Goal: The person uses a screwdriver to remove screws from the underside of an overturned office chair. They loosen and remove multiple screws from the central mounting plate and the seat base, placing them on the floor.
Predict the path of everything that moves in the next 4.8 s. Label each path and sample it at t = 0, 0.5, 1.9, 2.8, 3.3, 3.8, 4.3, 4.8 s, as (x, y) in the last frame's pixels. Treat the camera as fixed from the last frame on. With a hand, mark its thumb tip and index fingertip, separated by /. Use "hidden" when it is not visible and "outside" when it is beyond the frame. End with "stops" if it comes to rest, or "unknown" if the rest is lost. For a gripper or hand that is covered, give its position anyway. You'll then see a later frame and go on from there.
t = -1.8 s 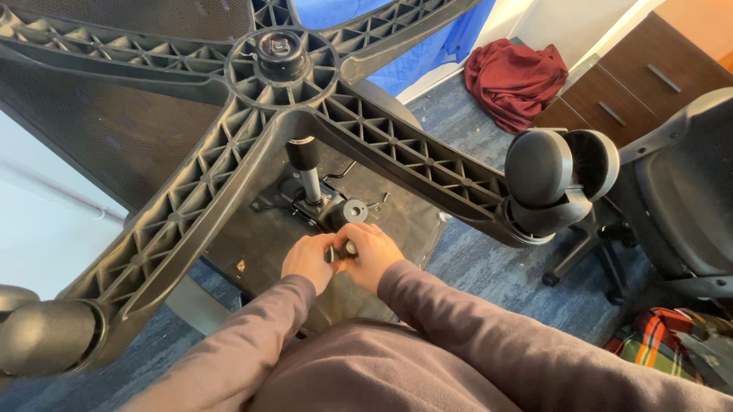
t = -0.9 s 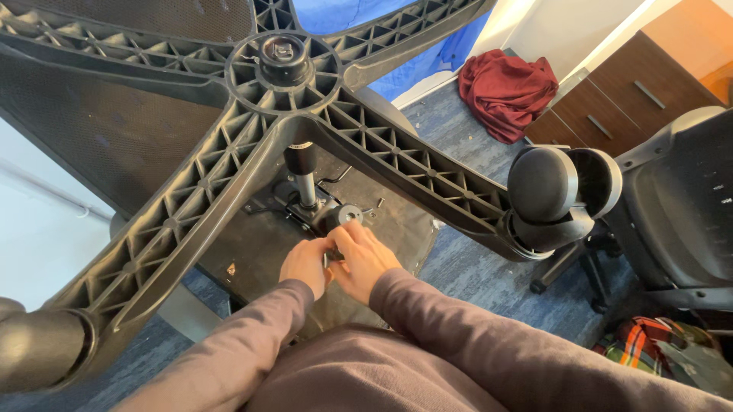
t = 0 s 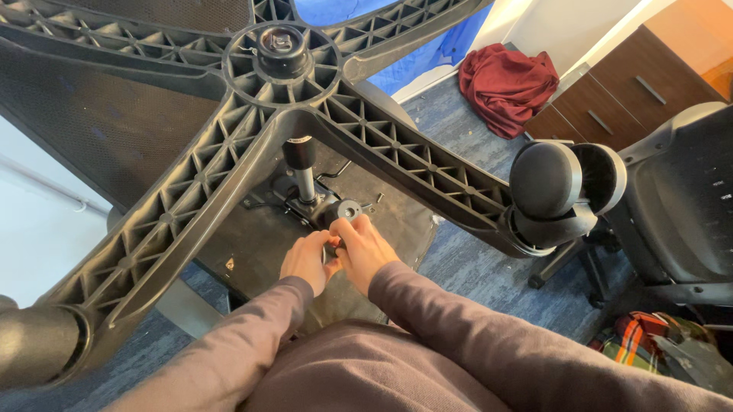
left hand: (339, 262)/(333, 241) (349, 268)/(341, 243) (341, 266)/(336, 246) (339, 264)/(337, 248) (339, 261)/(332, 242) (337, 271)/(329, 253) (319, 295)/(323, 258) (315, 296)/(324, 266)
right hand: (342, 253)/(334, 232) (343, 252)/(332, 238) (343, 264)/(333, 243) (341, 263)/(333, 245) (339, 255)/(338, 239) (335, 270)/(327, 251) (350, 261)/(336, 245) (350, 251)/(346, 239)

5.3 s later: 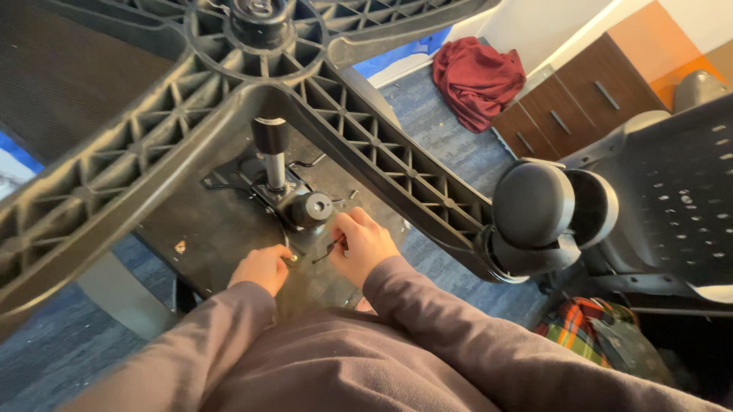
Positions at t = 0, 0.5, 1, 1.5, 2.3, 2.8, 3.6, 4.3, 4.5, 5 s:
black-handled screwdriver: (331, 247) (332, 269) (326, 274) (328, 271) (325, 263) stops
left hand: (281, 266)/(290, 252) (288, 265)/(288, 256) (293, 265)/(287, 259) (294, 264)/(287, 253) (290, 263)/(293, 251) (294, 264)/(289, 258) (300, 267)/(290, 262) (300, 262)/(291, 255) stops
right hand: (338, 247)/(338, 236) (340, 269)/(334, 260) (333, 273)/(330, 263) (333, 272)/(330, 262) (333, 260)/(336, 251) (333, 263)/(336, 254) stops

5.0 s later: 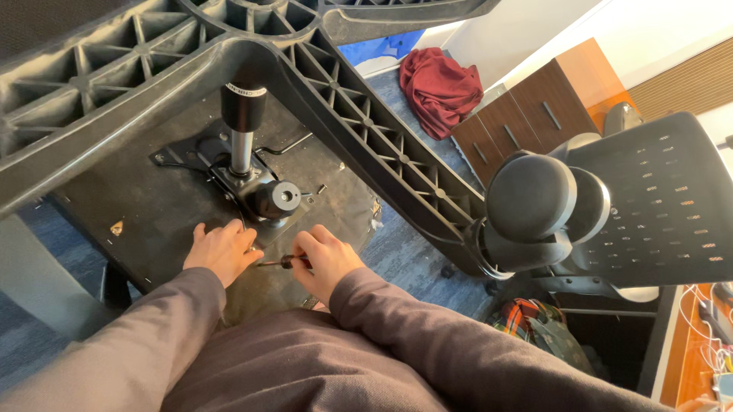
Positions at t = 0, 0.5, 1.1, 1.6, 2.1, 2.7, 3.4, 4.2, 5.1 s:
black-handled screwdriver: (286, 262) (287, 264) (289, 266) (290, 265) (296, 269) (296, 271) (287, 277) (278, 309) (270, 312)
left hand: (260, 254)/(252, 241) (259, 257)/(250, 239) (263, 249)/(250, 244) (230, 251)/(226, 253) (187, 330)/(209, 273) (206, 240)/(199, 225) (223, 326)/(240, 312) (214, 314)/(250, 287) (211, 318)/(247, 292)
right hand: (296, 262)/(299, 254) (297, 262)/(301, 255) (299, 264)/(302, 257) (298, 270)/(302, 261) (307, 265)/(311, 262) (307, 273)/(309, 266) (295, 287)/(293, 268) (286, 311)/(289, 298) (277, 318)/(276, 305)

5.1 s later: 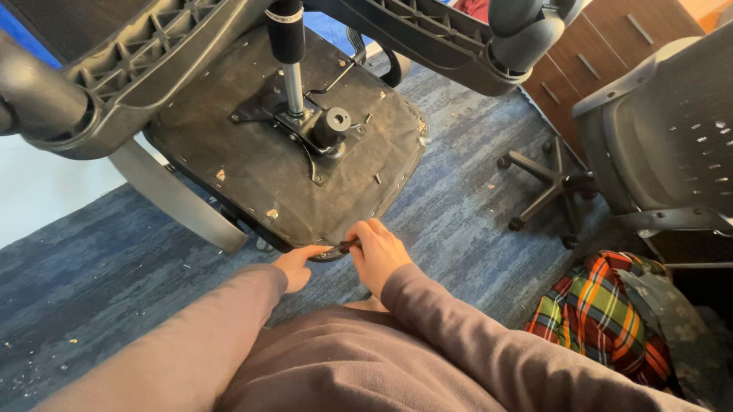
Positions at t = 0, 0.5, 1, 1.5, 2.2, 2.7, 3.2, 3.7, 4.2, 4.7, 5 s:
black-handled screwdriver: (347, 245) (319, 257) (321, 255) (325, 247) (323, 246) (324, 243) (322, 247) (320, 245) (319, 244) (327, 241) (326, 247)
left hand: (299, 271)/(325, 249) (327, 276)/(326, 249) (337, 259)/(328, 247) (334, 258)/(326, 240) (335, 257)/(323, 251) (335, 256)/(326, 246) (336, 257)/(326, 250) (337, 253)/(329, 240) (333, 251)/(330, 238) stops
right hand: (353, 249)/(351, 239) (333, 261)/(319, 252) (331, 257)/(321, 242) (329, 254)/(319, 236) (325, 263)/(317, 247) (324, 253)/(316, 244) (327, 251)/(319, 241) (328, 250)/(321, 236) (324, 250)/(326, 234) (333, 244)/(328, 232) (328, 252)/(313, 244)

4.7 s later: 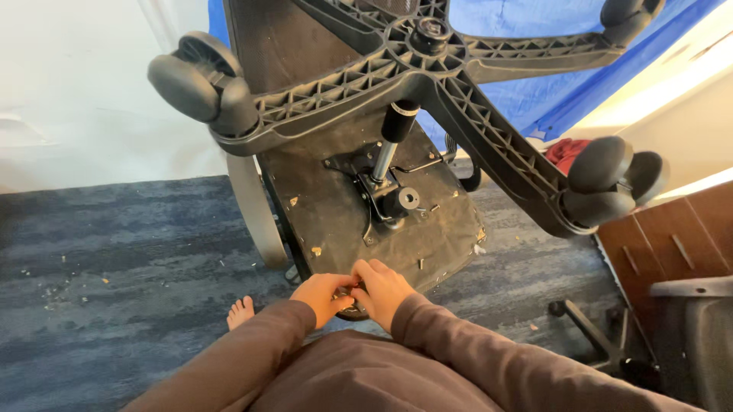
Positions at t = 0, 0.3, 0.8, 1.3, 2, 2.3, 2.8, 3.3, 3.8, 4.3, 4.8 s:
left hand: (351, 300)/(355, 284) (348, 301)/(352, 290) (352, 307)/(350, 297) (298, 285)/(312, 265) (314, 324)/(323, 300) (314, 328)/(322, 303) (311, 329)/(320, 306) (314, 325)/(313, 321) (312, 319)/(314, 308) stops
right hand: (356, 292)/(356, 279) (348, 297)/(340, 284) (359, 303)/(350, 295) (362, 298)/(360, 285) (370, 306)/(354, 294) (350, 289)/(351, 276) (367, 302)/(359, 304) (349, 295)/(357, 281) (358, 286)/(350, 278) (355, 284)/(358, 269) (364, 282)/(366, 270)

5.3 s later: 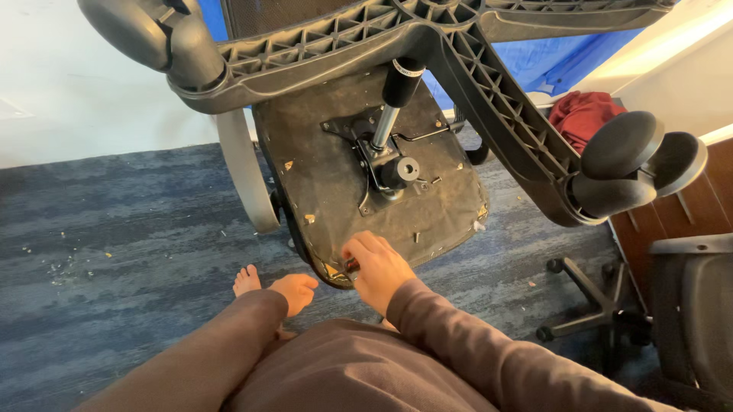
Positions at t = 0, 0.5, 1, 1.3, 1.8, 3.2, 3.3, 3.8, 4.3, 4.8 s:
black-handled screwdriver: (350, 264) (343, 268) (340, 269) (336, 266) (338, 264) (341, 269) (339, 271) (340, 268) (336, 262) (342, 265)
left hand: (306, 291)/(313, 284) (313, 298)/(325, 273) (316, 300)/(327, 276) (319, 296)/(324, 275) (320, 297)/(325, 276) (322, 299)/(328, 280) (321, 299)/(328, 279) stops
right hand: (365, 271)/(348, 257) (348, 266)/(345, 259) (350, 270)/(337, 263) (353, 265)/(329, 255) (344, 262)/(351, 250) (349, 275)/(343, 274) (354, 272)/(339, 266) (346, 273)/(347, 251) (339, 267)/(337, 257) (346, 273)/(343, 245)

